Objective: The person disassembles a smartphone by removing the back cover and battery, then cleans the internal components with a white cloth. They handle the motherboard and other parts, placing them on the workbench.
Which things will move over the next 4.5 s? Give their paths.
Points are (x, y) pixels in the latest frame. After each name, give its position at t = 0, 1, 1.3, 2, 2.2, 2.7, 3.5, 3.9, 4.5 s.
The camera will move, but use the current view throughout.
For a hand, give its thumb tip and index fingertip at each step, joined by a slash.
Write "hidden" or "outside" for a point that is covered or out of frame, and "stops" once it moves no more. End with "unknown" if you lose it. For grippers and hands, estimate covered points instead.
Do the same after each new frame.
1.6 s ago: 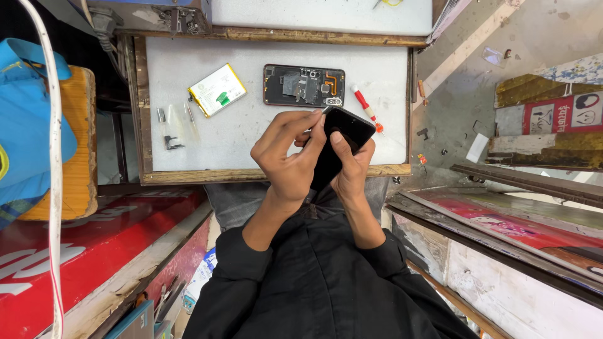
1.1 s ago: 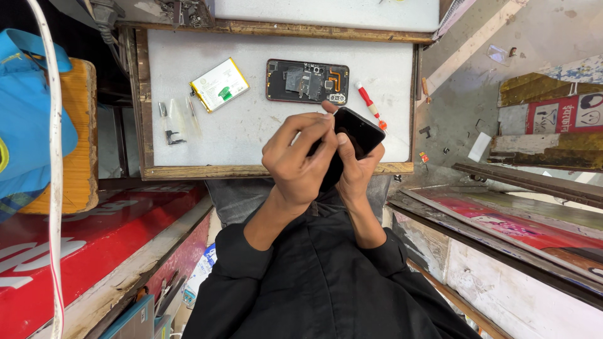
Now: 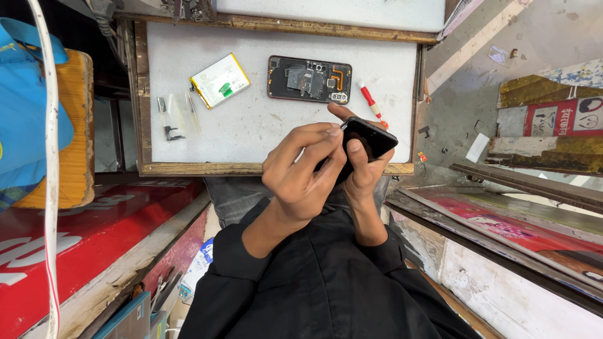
black phone display panel: (358, 149) (364, 148) (372, 151) (368, 153) (369, 141) (357, 110) (354, 113) (331, 113) (335, 119)
thin metal razor blade: (343, 126) (349, 131) (351, 132) (355, 134) hidden hidden hidden hidden hidden
left hand: (342, 134)/(337, 129) (341, 141)/(335, 132) (351, 153)/(346, 141) (345, 141)/(343, 135) (340, 136)/(338, 128) (334, 110)/(332, 107) (328, 113)/(333, 107) (312, 112)/(313, 99) (323, 117)/(324, 111)
right hand: (353, 142)/(352, 126) (356, 146)/(361, 125) (360, 147)/(365, 132) (365, 152)/(367, 133) (364, 144)/(366, 127) (352, 117)/(352, 106) (344, 119)/(345, 111) (340, 106)/(356, 81) (335, 117)/(341, 108)

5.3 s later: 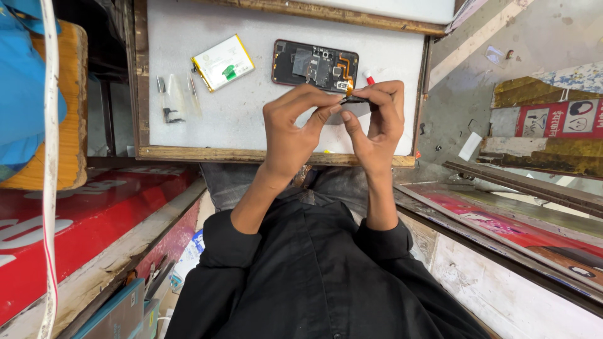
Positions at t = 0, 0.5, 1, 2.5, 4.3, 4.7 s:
black phone display panel: (347, 105) (346, 111) (351, 108) (336, 176) (351, 122) (347, 105)
thin metal razor blade: hidden (362, 96) (349, 88) (316, 138) (364, 80) (366, 61)
left hand: (337, 106)/(337, 95) (324, 19)/(308, 14) unknown
right hand: (339, 113)/(354, 95) (356, 102)/(370, 90) (362, 96)/(374, 84) (332, 147)/(335, 134) (378, 93)/(379, 77) (382, 80)/(382, 62)

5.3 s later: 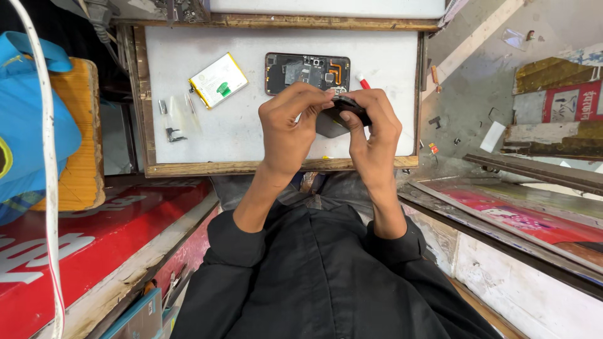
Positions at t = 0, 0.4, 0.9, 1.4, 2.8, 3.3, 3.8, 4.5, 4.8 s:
black phone display panel: (339, 116) (339, 119) (335, 123) (343, 121) (353, 146) (345, 143) (337, 135) (330, 135) (336, 137)
black card with gold SuperX lettering: hidden hidden hidden hidden hidden (356, 17) (319, 95) (316, 68) hidden
left hand: (327, 100)/(331, 91) (320, 107)/(330, 97) (325, 109)/(330, 104) (339, 115)/(342, 103) unknown
right hand: (343, 111)/(348, 99) (341, 112)/(344, 99) (340, 116)/(344, 104) (347, 116)/(352, 107) (376, 158)/(378, 150) (365, 146)/(367, 137) (347, 135)/(349, 123) (345, 134)/(347, 125) (355, 135)/(356, 125)

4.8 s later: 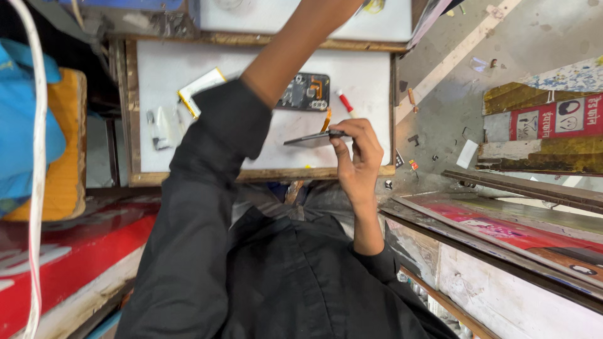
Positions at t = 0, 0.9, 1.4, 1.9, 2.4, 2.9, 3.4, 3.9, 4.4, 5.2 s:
black phone display panel: (315, 138) (330, 121) (322, 131) (319, 131) (314, 134) (322, 133) (311, 132) (310, 135) (317, 132) (314, 131)
thin metal razor blade: hidden hidden hidden hidden (315, 122) (308, 123) (301, 124) hidden hidden hidden
black card with red ESD Plus lettering: hidden hidden hidden (308, 23) (288, 122) (306, 130) (262, 121) (277, 120) (282, 86) (268, 97)
right hand: (333, 136)/(334, 126) (343, 123)/(347, 112) (340, 128)/(343, 117) (336, 126)/(339, 114) (325, 127)/(328, 116) (323, 127)/(323, 114) (322, 125)/(323, 112) (316, 134)/(314, 116) (319, 130)/(325, 102) (322, 127)/(323, 115)

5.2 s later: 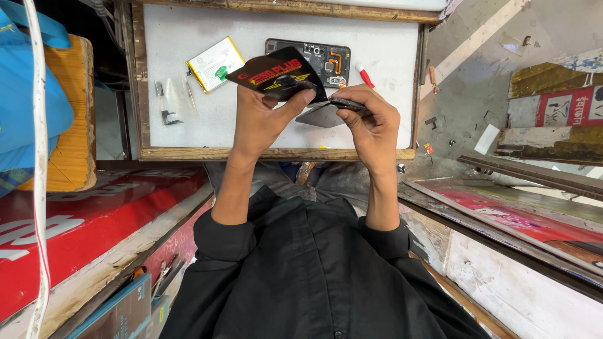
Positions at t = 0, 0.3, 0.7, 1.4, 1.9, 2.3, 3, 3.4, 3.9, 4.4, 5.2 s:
black phone display panel: (327, 114) (328, 114) (330, 113) (336, 113) (336, 111) (338, 111) (342, 115) (338, 115) (348, 104) (338, 112) (334, 115)
thin metal razor blade: hidden hidden hidden hidden hidden hidden (281, 90) (265, 96) (245, 102) stops
black card with red ESD Plus lettering: (280, 76) (276, 71) (268, 83) (287, 124) (290, 112) (334, 44) (361, 74) (342, 80) (311, 115) (302, 90) (294, 89)
left hand: (310, 96)/(300, 76) (314, 100)/(307, 85) (312, 105)/(304, 89) (308, 122)/(318, 103) (326, 109)/(323, 94) (326, 102)/(319, 93) (277, 96)/(278, 87) (304, 123)/(288, 67) (321, 104)/(325, 94) (327, 95)/(318, 86) (322, 99)/(310, 91)
right hand: (335, 109)/(337, 97) (334, 113)/(335, 101) (330, 116)/(331, 103) (330, 114)/(332, 103) (334, 110)/(337, 100) (340, 110)/(346, 89) (361, 93)/(366, 96) (352, 94)/(358, 89) (342, 102)/(344, 88) stops

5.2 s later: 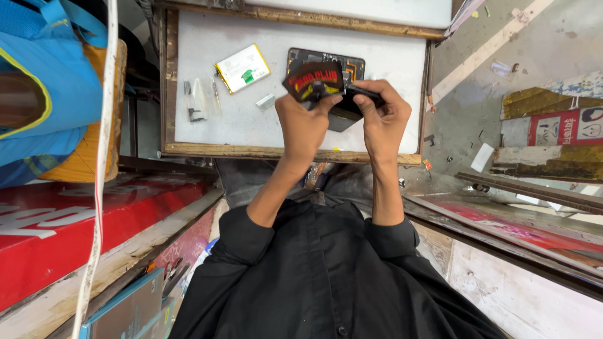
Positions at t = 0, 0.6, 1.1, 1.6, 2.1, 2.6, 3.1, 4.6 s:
black phone display panel: (349, 108) (356, 112) (356, 110) (358, 113) (358, 110) (367, 105) (370, 120) (359, 127)
black card with red ESD Plus lettering: (315, 81) (326, 107) (329, 130) (327, 120) (326, 111) (364, 88) (357, 58) (341, 69)
left hand: (340, 91)/(329, 84) (348, 121)/(340, 110) (331, 127)/(336, 108) (326, 122)/(332, 111) (326, 120)/(324, 111) (291, 32)/outside (315, 12)/outside unknown
right hand: (355, 95)/(357, 86) (350, 115)/(358, 109) (352, 108)/(357, 106) (355, 111)/(359, 109) (358, 109)/(363, 106) (401, 96)/(407, 87) (399, 89)/(406, 81) (381, 90)/(382, 82)

